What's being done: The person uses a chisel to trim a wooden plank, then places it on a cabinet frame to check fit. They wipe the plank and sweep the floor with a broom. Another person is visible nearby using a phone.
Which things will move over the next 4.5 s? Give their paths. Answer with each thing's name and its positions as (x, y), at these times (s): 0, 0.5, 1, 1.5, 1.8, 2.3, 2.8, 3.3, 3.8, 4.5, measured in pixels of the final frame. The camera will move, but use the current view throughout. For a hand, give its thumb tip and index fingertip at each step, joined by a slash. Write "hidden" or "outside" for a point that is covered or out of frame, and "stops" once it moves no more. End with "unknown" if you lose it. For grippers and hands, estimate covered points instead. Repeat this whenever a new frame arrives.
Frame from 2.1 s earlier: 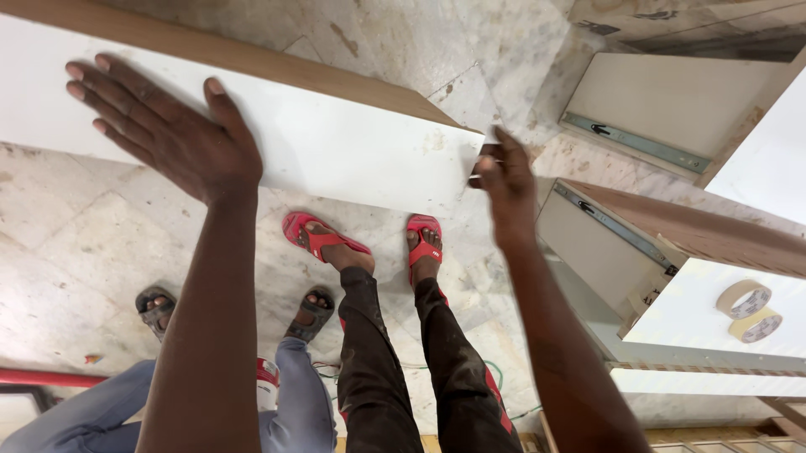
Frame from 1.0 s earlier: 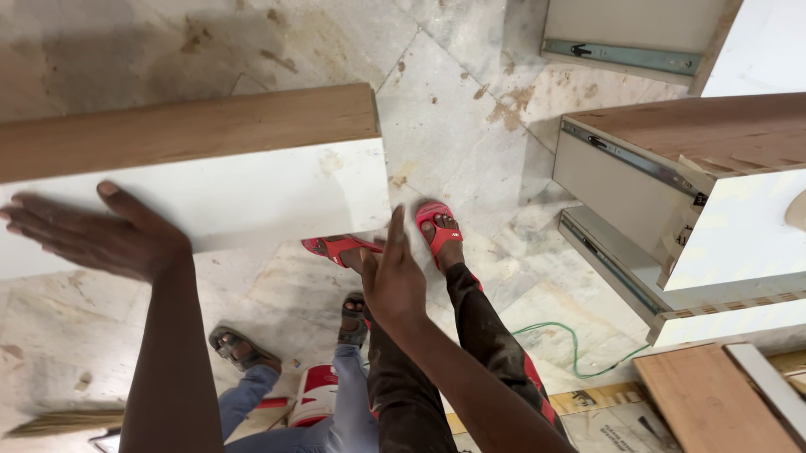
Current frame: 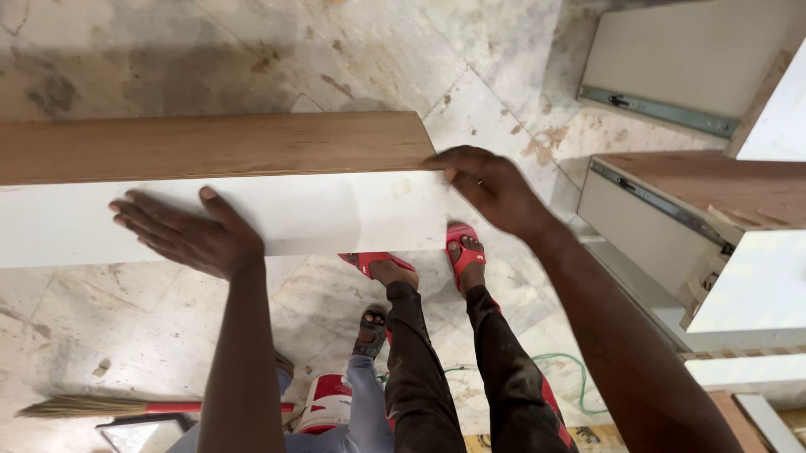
long white laminated wooden drawer: (214, 195) (148, 208) (132, 215) (87, 218) (57, 234) (54, 209) outside outside outside outside
left hand: (200, 188)/(125, 196) (193, 187)/(115, 196) (194, 201)/(131, 198) (146, 237)/(77, 224) outside (179, 210)/(91, 173) outside outside outside outside
right hand: (447, 176)/(433, 162) (400, 173)/(411, 164) (202, 186)/(200, 162) (186, 194)/(198, 171) (187, 195)/(204, 174) (186, 185)/(203, 164) (182, 188)/(203, 167) (208, 177)/(239, 160) (92, 226)/(63, 202) outside

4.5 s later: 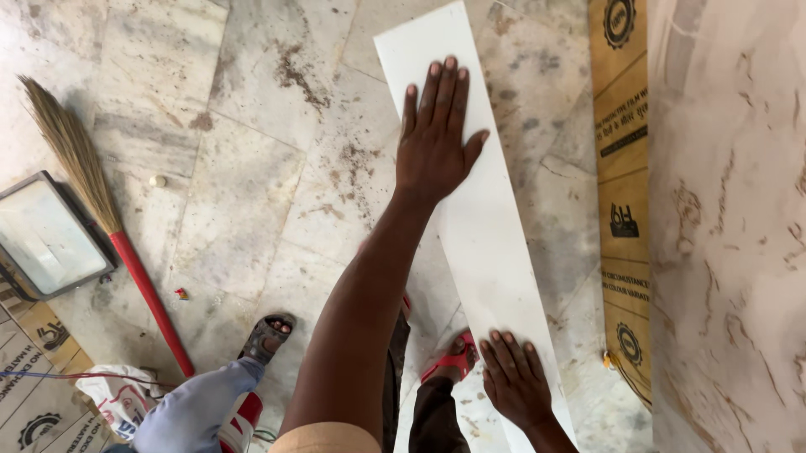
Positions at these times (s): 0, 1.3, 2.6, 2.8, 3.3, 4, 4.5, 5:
long white laminated wooden drawer: (485, 245) (533, 250) (549, 255) (549, 255) (559, 246) (509, 298) stops
grass broom with red handle: (121, 242) (121, 242) (121, 242) (121, 242) (121, 242) (121, 242) (143, 243) (51, 145)
left hand: (490, 131)/(463, 73) (376, 58)/(367, 32) (385, 39)/(400, 54) (378, 42)/(393, 65) (360, 102)/(366, 118) (165, 277)/(135, 282) (178, 282)/(161, 284) (105, 226)/(94, 226)
right hand: (485, 369)/(485, 341) (404, 171)/(426, 125) (408, 172)/(430, 128) (405, 170)/(429, 125) (406, 171)/(428, 123) (310, 209)/(322, 184) (199, 253)/(206, 245) (170, 303)/(186, 272)

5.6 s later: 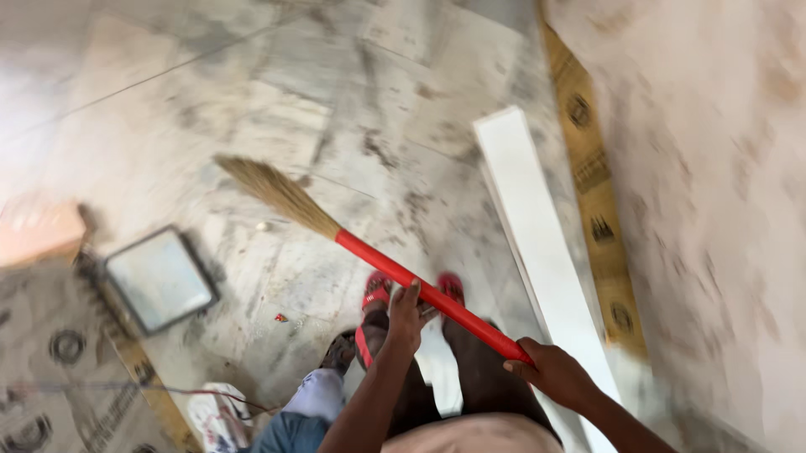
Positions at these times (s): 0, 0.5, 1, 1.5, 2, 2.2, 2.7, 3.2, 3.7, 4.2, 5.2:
grass broom with red handle: (359, 247) outside outside outside outside outside outside outside (516, 417) (561, 432) (309, 71)
left hand: (416, 280)/(422, 283) (472, 441)/(470, 428) outside outside outside outside (426, 441)/(441, 435) outside (382, 343)/(397, 339) outside (321, 349)/(338, 355)
right hand: (507, 365)/(521, 363) outside outside outside outside outside outside outside (366, 341)/(377, 338) outside (299, 383)/(337, 360)

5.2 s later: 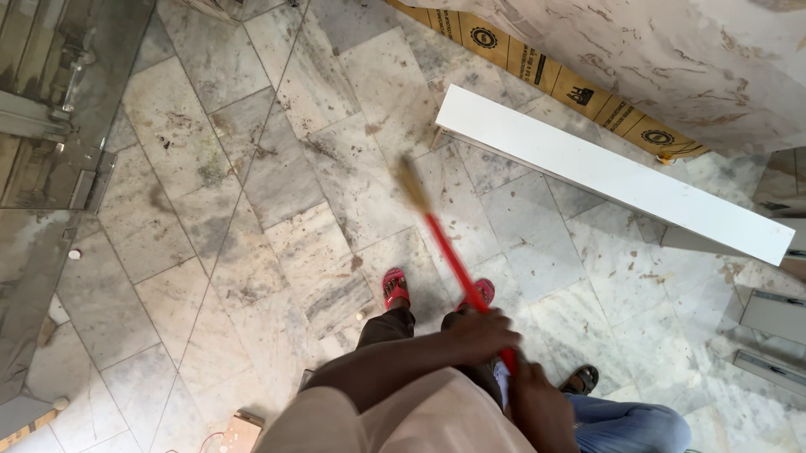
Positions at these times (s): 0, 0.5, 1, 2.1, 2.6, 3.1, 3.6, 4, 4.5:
grass broom with red handle: (437, 230) (407, 222) (411, 270) (322, 261) (387, 149) (326, 143) outside (378, 48) outside
left hand: (497, 349)/(510, 343) (455, 292)/(453, 284) (462, 354)/(466, 341) (391, 298)/(393, 302) (427, 252)/(427, 243) (379, 211)/(381, 198) (425, 101)/(432, 85) (395, 116)/(396, 113) (397, 69)/(405, 49)
right hand: (508, 378)/(515, 345) (454, 314)/(458, 309) (466, 379)/(467, 347) (391, 331)/(385, 313) (420, 279)/(431, 239) (386, 223)/(379, 200) (416, 119)/(432, 92) (374, 125)/(384, 114) (401, 85)/(409, 55)

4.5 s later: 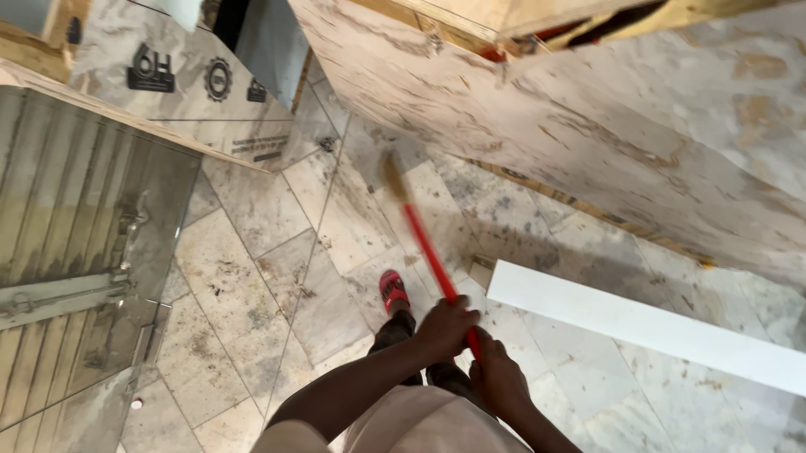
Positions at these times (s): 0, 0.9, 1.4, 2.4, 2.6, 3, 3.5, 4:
grass broom with red handle: (416, 224) (385, 182) (291, 226) (256, 278) (328, 220) (277, 346) (361, 328) outside
left hand: (467, 336)/(474, 318) (435, 248)/(436, 232) (422, 262)/(421, 240) (379, 284)/(385, 270) (434, 292)/(439, 279) (374, 356)/(376, 346) (448, 417)/(454, 407) outside
right hand: (476, 365)/(478, 326) (443, 263)/(433, 240) (440, 263)/(416, 240) (397, 291)/(395, 273) (435, 308)/(442, 282) (375, 363)/(373, 347) (453, 444)/(462, 424) outside

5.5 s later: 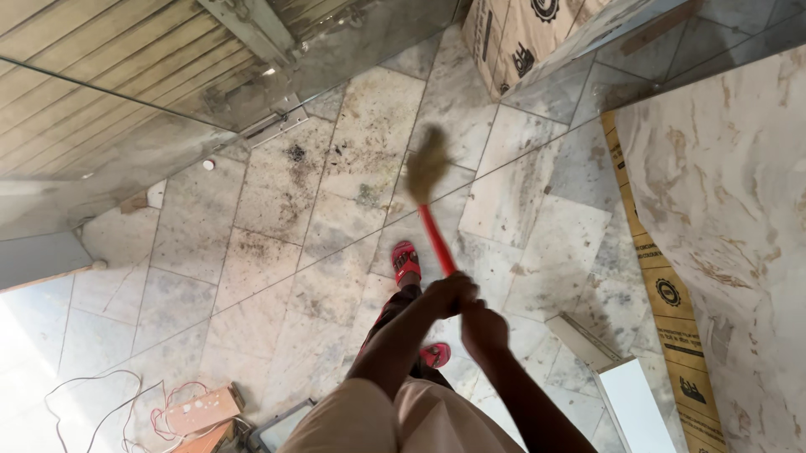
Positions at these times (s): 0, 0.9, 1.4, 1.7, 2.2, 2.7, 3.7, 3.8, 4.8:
grass broom with red handle: (428, 219) (472, 148) (459, 136) (464, 93) (352, 183) (387, 155) (267, 192) (287, 184) (246, 230)
left hand: (475, 305)/(473, 298) (518, 240)/(521, 230) (574, 237)/(585, 221) (529, 176)/(530, 168) (481, 226)/(485, 205) (458, 222)/(459, 213) (403, 228)/(402, 219) (412, 235)/(411, 226) (337, 285)/(340, 277)
right hand: (472, 317)/(472, 307) (520, 250)/(517, 232) (593, 251)/(588, 221) (527, 194)/(526, 166) (515, 224)/(497, 203) (461, 232)/(458, 208) (416, 247)/(412, 231) (423, 260)/(425, 250) (335, 311)/(337, 311)

